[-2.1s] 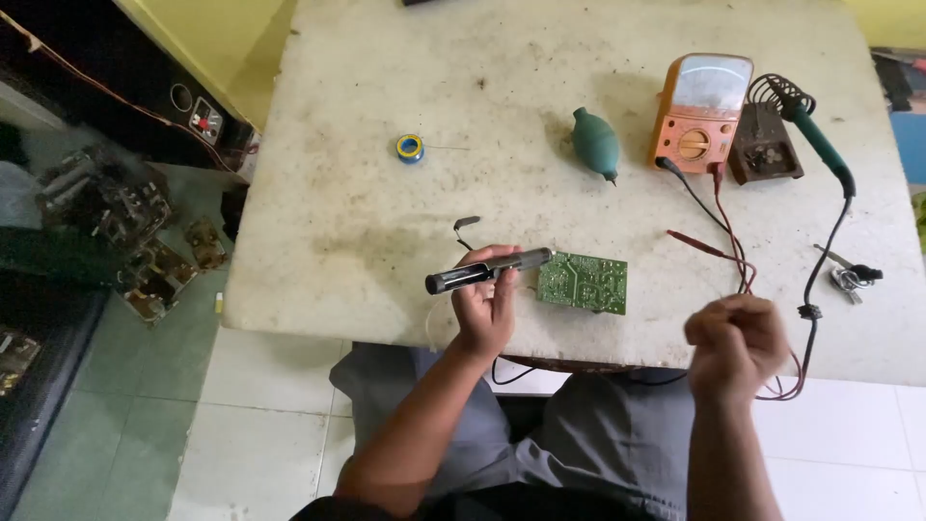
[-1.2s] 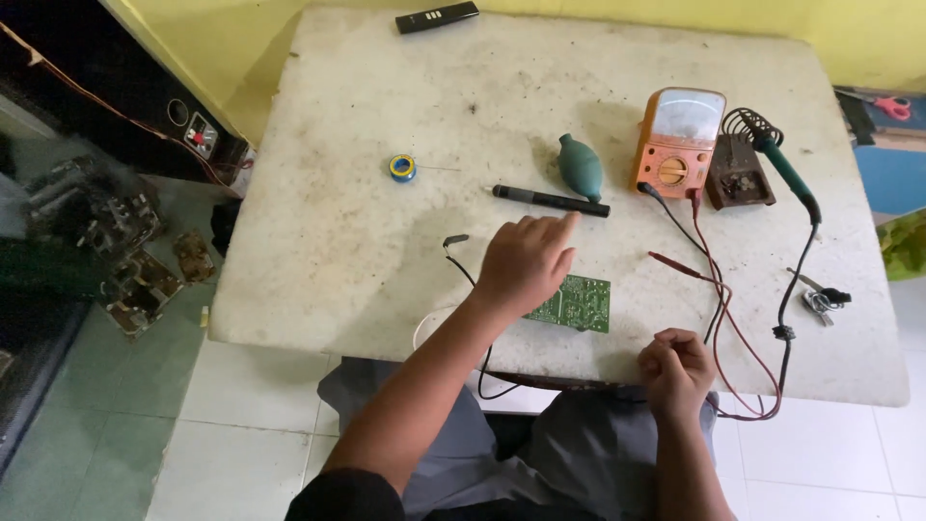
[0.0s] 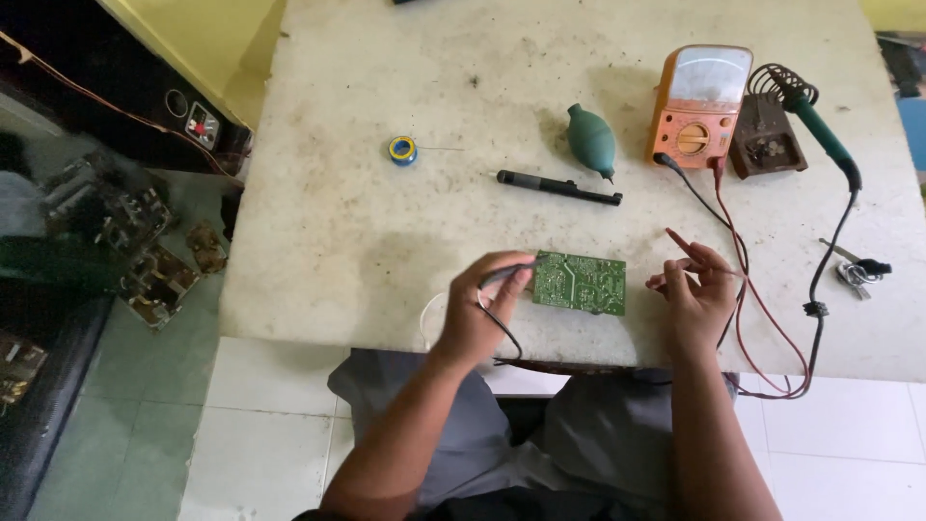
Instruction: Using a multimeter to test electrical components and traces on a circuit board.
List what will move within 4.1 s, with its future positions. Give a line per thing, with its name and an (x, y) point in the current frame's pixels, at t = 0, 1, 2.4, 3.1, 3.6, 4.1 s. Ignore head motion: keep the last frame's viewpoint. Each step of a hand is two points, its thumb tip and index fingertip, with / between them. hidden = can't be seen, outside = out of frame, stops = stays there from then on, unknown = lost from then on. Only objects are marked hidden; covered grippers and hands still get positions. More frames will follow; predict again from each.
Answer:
red multimeter probe: (692, 252) (636, 277) (611, 279) stops
right hand: (672, 263)/(696, 248) (625, 278)/(643, 280) (600, 284)/(614, 285) stops

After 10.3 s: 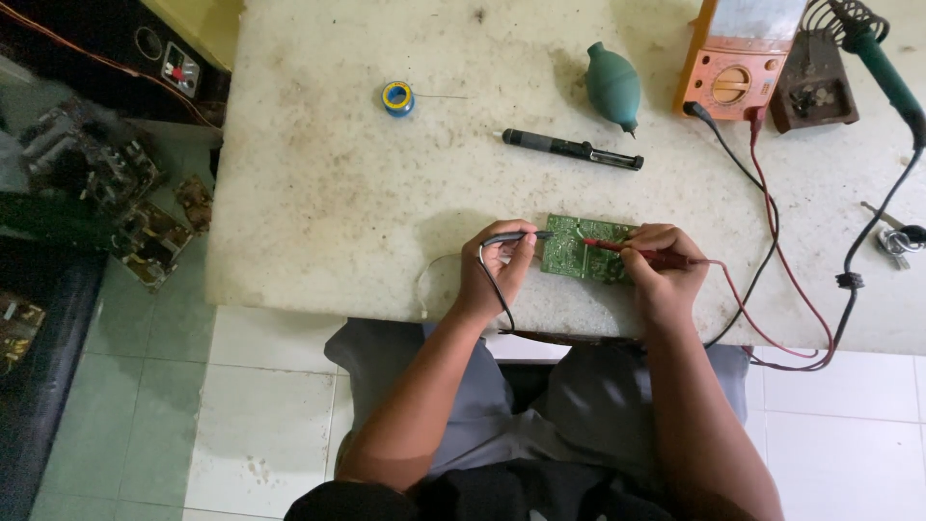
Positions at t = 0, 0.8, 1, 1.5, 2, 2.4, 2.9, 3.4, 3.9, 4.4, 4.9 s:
red multimeter probe: (634, 252) (634, 251) (634, 252) (635, 251) (635, 251) (635, 251) (633, 252) (656, 254) (642, 255) stops
right hand: (620, 249)/(636, 253) (620, 249)/(636, 254) (619, 248)/(637, 253) (621, 249)/(635, 251) (621, 248)/(636, 253) (620, 248)/(637, 252) (619, 248)/(636, 252) (647, 253)/(662, 255) (627, 255)/(645, 258) stops

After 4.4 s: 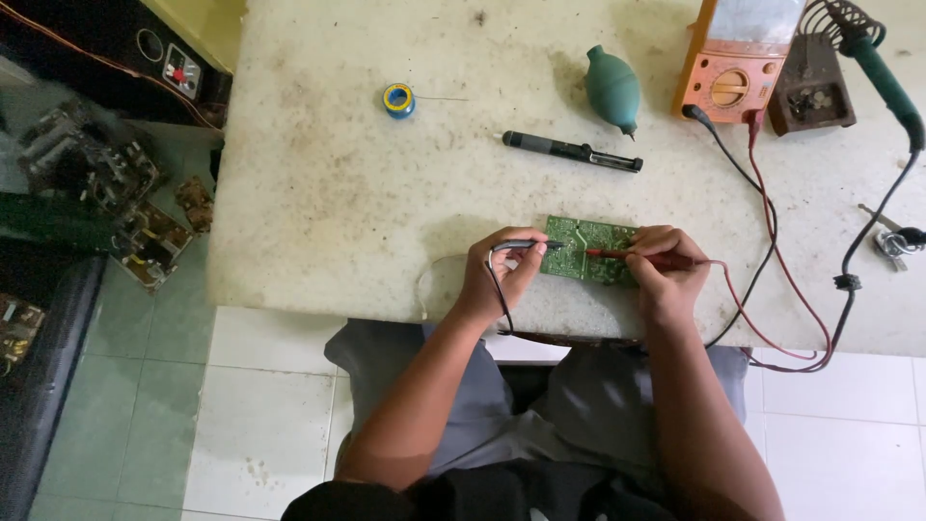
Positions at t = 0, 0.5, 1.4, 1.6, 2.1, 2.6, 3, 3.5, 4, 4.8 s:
red multimeter probe: (639, 256) (639, 257) (639, 255) (639, 256) (639, 255) (638, 255) (638, 256) (639, 255) (644, 254) (679, 259)
right hand: (626, 254)/(642, 257) (626, 253)/(642, 258) (626, 253)/(642, 258) (626, 254)/(641, 259) (626, 254)/(641, 259) (626, 254)/(641, 259) (626, 254)/(642, 259) (626, 253)/(641, 258) (632, 253)/(646, 258) (666, 258)/(684, 266)

